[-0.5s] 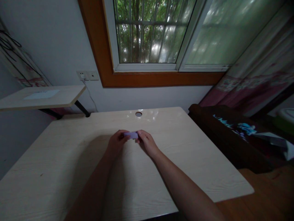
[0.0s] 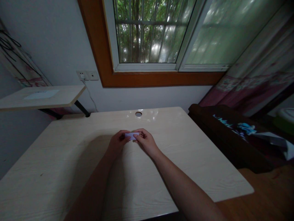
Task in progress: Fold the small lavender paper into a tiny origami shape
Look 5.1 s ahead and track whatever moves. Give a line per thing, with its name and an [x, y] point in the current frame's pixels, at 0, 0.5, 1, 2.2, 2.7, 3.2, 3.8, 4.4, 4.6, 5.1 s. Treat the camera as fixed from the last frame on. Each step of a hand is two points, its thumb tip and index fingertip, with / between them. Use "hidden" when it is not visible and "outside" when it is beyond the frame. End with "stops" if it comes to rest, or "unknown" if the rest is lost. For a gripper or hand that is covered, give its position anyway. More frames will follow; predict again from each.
left hand: [130, 138]/[130, 134] [131, 138]/[130, 135] [130, 138]/[129, 134] [128, 134]/[125, 129] [127, 134]/[128, 131] [127, 134]/[128, 130] [128, 136]/[128, 133] stops

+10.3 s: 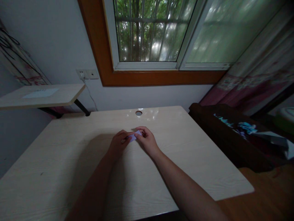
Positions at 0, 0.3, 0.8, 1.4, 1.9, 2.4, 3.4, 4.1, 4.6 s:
left hand: [131, 138]/[134, 133] [131, 138]/[135, 133] [131, 138]/[135, 133] [131, 138]/[135, 133] [130, 136]/[131, 137] [126, 136]/[129, 135] [128, 134]/[125, 126] [131, 137]/[128, 129] [131, 137]/[129, 129]
right hand: [136, 135]/[137, 129] [136, 135]/[137, 129] [136, 135]/[137, 129] [137, 134]/[138, 127] [137, 134]/[139, 127] [142, 129]/[140, 126] [135, 136]/[138, 127] stops

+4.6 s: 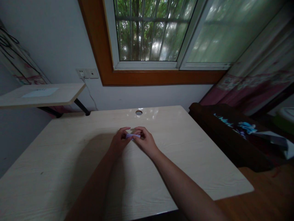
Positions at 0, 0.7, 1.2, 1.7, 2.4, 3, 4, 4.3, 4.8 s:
left hand: [131, 137]/[129, 129] [131, 137]/[129, 129] [131, 138]/[131, 134] [131, 137]/[131, 138] [130, 134]/[128, 128] [129, 134]/[128, 128] [133, 139]/[131, 131] stops

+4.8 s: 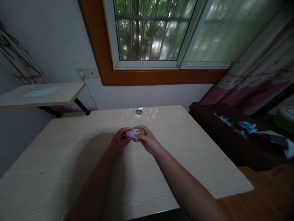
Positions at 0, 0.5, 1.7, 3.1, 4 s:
left hand: [133, 137]/[132, 131] [132, 137]/[130, 129] [131, 136]/[130, 136] [127, 131]/[126, 132] [130, 134]/[130, 133]
right hand: [136, 135]/[138, 128] [135, 136]/[137, 128] [134, 137]/[133, 137] [137, 133]/[136, 129] [137, 133]/[136, 130]

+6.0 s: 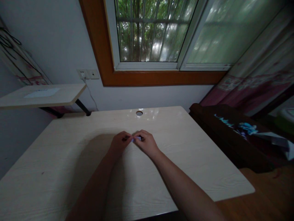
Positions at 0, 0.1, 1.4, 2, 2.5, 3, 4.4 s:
small folded lavender paper: [134, 139] [133, 137] [137, 132] [134, 135] [136, 134] [133, 137] [134, 139]
left hand: [132, 138]/[132, 139] [131, 137]/[131, 139] [125, 132]/[126, 134] [131, 136]/[133, 133] [131, 136]/[133, 135] [131, 136]/[131, 131] [131, 137]/[134, 135]
right hand: [135, 138]/[133, 138] [137, 137]/[135, 137] [142, 130]/[141, 132] [138, 132]/[139, 128] [139, 131]/[137, 133] [137, 133]/[136, 133] [137, 134]/[137, 130]

